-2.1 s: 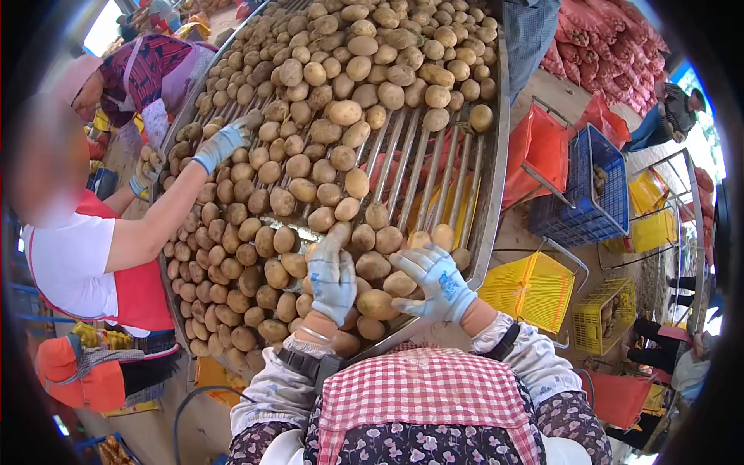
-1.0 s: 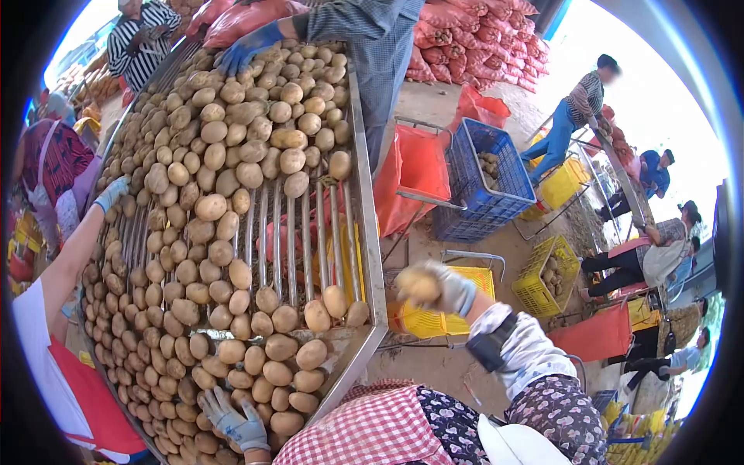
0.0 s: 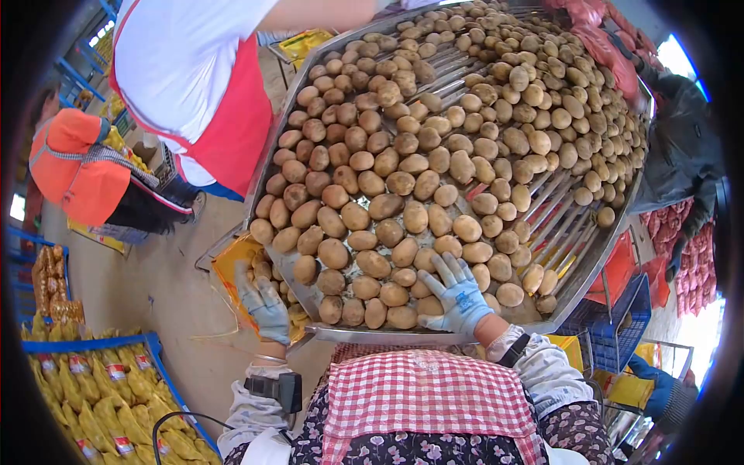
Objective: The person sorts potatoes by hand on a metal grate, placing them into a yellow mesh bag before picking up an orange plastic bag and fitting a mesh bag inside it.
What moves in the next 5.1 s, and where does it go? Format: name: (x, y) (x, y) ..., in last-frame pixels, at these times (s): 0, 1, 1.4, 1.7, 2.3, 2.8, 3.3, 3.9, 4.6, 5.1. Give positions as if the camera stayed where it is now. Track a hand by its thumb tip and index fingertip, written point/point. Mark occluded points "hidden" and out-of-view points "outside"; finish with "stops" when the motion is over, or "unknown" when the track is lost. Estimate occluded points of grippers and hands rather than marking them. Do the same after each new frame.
oblong brown potato: (445, 195) (392, 206) (426, 231) (487, 280) (499, 276) (477, 297) (447, 324) (469, 296) (568, 369) hidden
left hand: (264, 279)/(242, 262) (342, 273)/(335, 237) (366, 289)/(367, 248) (343, 273)/(344, 239) (348, 243)/(344, 209) (335, 259)/(341, 229) (364, 280)/(366, 251) (417, 305)/(421, 266) (455, 264)/(462, 227) (379, 286)/(382, 250)
right hand: (423, 317)/(422, 273) (375, 207)/(385, 192) (440, 207)/(410, 203) (486, 255)/(480, 252) (483, 277)/(507, 259) (424, 315)/(420, 284) (453, 296)/(439, 281) (497, 272)/(468, 267) (592, 358)/(593, 356) (493, 298)/(498, 280)

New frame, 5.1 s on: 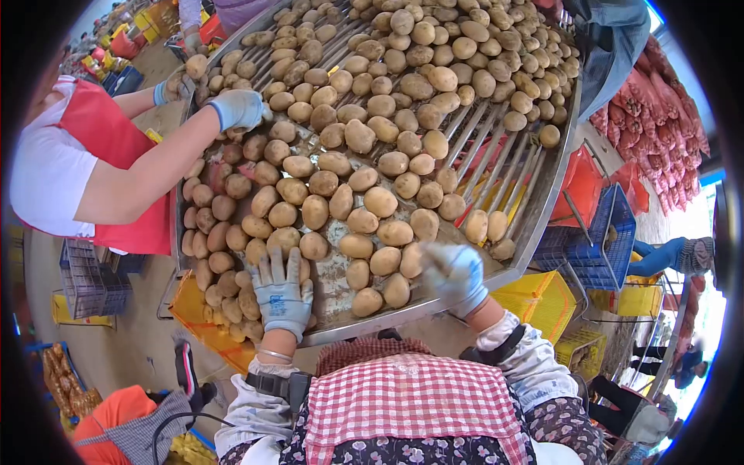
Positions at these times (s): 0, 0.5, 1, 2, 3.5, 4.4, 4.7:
round brown potato: hidden hidden hidden (485, 203) (522, 302) hidden hidden
left hand: (306, 285)/(294, 250) (311, 298)/(288, 264) (261, 279)/(230, 251) (312, 221)/(302, 183) (373, 252)/(365, 207) (361, 295)/(344, 250) (356, 280)/(333, 238)
right hand: (422, 267)/(422, 245) (364, 309)/(348, 281) (357, 275)/(342, 245) (408, 196)/(411, 168) (541, 285)/(532, 288) (480, 227)/(499, 191) (449, 262)/(460, 227)

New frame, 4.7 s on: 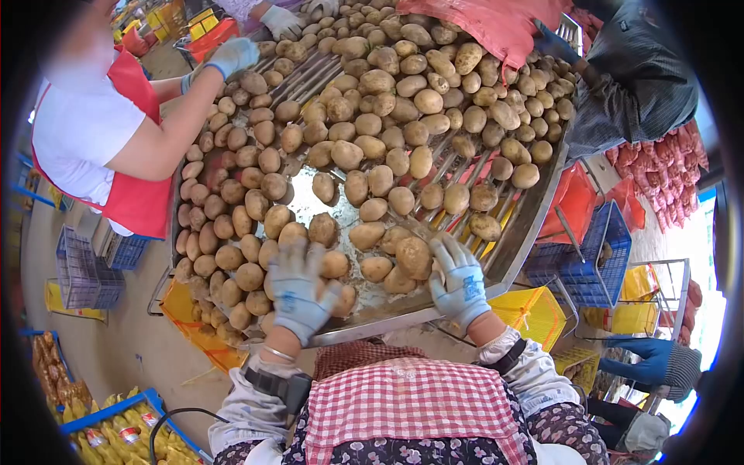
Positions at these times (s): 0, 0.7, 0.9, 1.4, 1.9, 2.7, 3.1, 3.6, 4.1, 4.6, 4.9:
small oval potato: hidden hidden hidden hidden (396, 188) (421, 198) (467, 254) (477, 277) (580, 250) hidden hidden
small round potato: hidden hidden hidden hidden hidden (437, 223) (474, 281) (489, 301) (579, 264) hidden hidden
round tan potato: hidden hidden hidden hidden hidden hidden (377, 170) (377, 170) (379, 221) (344, 214) (344, 214)
large rough muddy potato: (413, 256) (413, 256) (413, 256) (356, 215) (390, 238) stops
left hand: (338, 287)/(317, 246) (305, 288)/(287, 248) (307, 295)/(286, 257) (318, 289)/(303, 260) (306, 294)/(294, 261) (333, 274)/(329, 242) (391, 201)/(389, 181) (388, 195)/(388, 166) (381, 197)/(397, 202) (404, 256)/(403, 222) (338, 299)/(328, 258)
right hand: (431, 274)/(443, 240) (394, 234)/(397, 206) (366, 256)/(361, 226) (354, 204)/(350, 202) (395, 184)/(399, 170) (448, 187)/(412, 177) (486, 235)/(457, 233) (495, 266)/(467, 265) (596, 247)/(585, 246) (455, 234)/(435, 225) (453, 228)/(455, 218)

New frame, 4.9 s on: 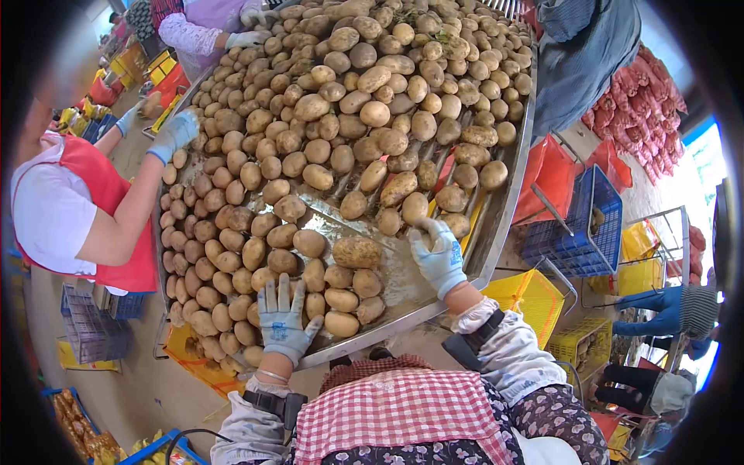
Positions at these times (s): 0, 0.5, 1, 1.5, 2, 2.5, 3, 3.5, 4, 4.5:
large rough muddy potato: (357, 252) (357, 252) (357, 252) (357, 252) (357, 252) (347, 260) (340, 276) (363, 285) (415, 297) (551, 306)
medium tan potato: hidden hidden (399, 210) (390, 235) (382, 259) (374, 282) (371, 309) (383, 317) (440, 330) (546, 330)
left hand: (318, 320)/(301, 282) (318, 314)/(297, 278) (269, 283)/(243, 260) (269, 284)/(244, 260) (285, 282)/(260, 257) (287, 321)/(275, 300) (350, 303)/(307, 247) (345, 273)/(352, 256) (416, 268)/(419, 265) (350, 293)/(348, 258)
right hand: (414, 233)/(416, 221) (399, 235)/(403, 205) (419, 188)/(395, 190) (363, 185)/(373, 168) (349, 255)/(365, 232) (342, 265)/(343, 238) (352, 284)/(342, 250) (382, 275)/(351, 268) (450, 291)/(415, 287) (566, 309)/(557, 299)

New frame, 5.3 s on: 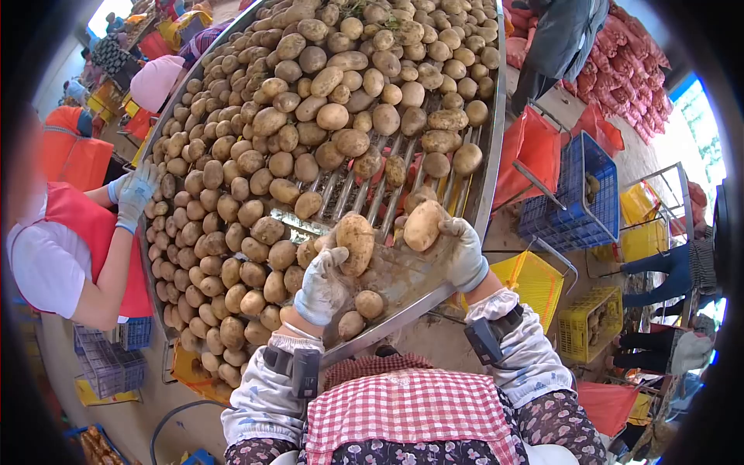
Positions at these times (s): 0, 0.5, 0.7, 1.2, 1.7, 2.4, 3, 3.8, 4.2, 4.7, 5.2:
long mud-spotted potato: (355, 244) (347, 271) (342, 280) (351, 313) (358, 323) (373, 320) (380, 310) (513, 294) hidden hidden hidden
long pale potato: (424, 226) (403, 259) (404, 265) (398, 268) (356, 282) (371, 278) (355, 275) (509, 257) (514, 217) hidden hidden
smooth round potato: (467, 158) (467, 158) (467, 158) (467, 158) (467, 158) (467, 158) (467, 158) (467, 158) (467, 158) (458, 169) (455, 231)
left hand: (339, 249)/(356, 228) (317, 255)/(352, 251) (313, 265)/(346, 254) (331, 275)/(363, 281) (364, 295)/(355, 274) (369, 288)/(367, 275) (331, 256)/(330, 247) (284, 262)/(264, 237) (308, 298)/(291, 264) stops
right hand: (440, 226)/(416, 204) (404, 224)/(381, 245) (407, 225)/(385, 238) (407, 228)/(383, 243) (353, 256)/(349, 259) (383, 253)/(365, 254) (352, 282)/(346, 279) (534, 250)/(505, 247) (510, 226)/(525, 198) (471, 155)/(451, 152) (478, 223)/(457, 197)

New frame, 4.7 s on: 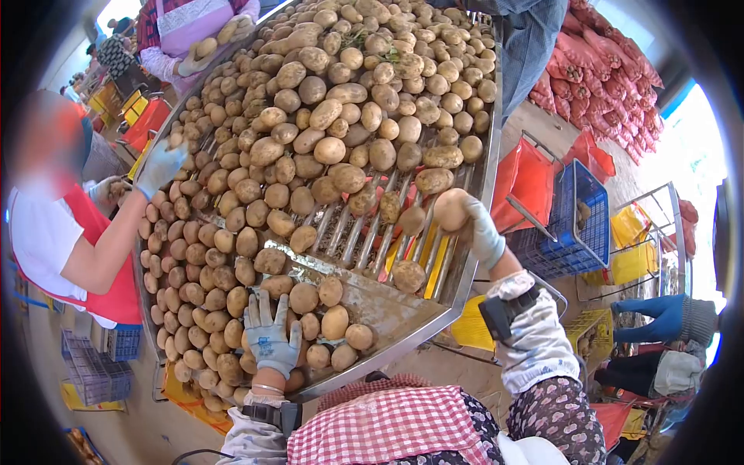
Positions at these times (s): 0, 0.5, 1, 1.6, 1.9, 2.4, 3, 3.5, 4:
smooth round potato: (452, 209) (447, 275) hidden hidden hidden hidden hidden hidden hidden
left hand: (295, 326)/(283, 298) (297, 326)/(284, 299) (275, 363)/(246, 334) (238, 406)/(207, 389) (242, 400)/(209, 384) (207, 362)/(183, 350) (223, 412)/(201, 404) (221, 409)/(214, 400) (271, 464)/(265, 457)
right hand: (466, 197)/(446, 192) (470, 269)/(450, 240) (390, 317)/(398, 278) (290, 362)/(265, 331) (269, 400)/(235, 382) (266, 396)/(243, 375) (234, 394)/(211, 382) (232, 399)/(223, 386) (232, 390)/(219, 376)

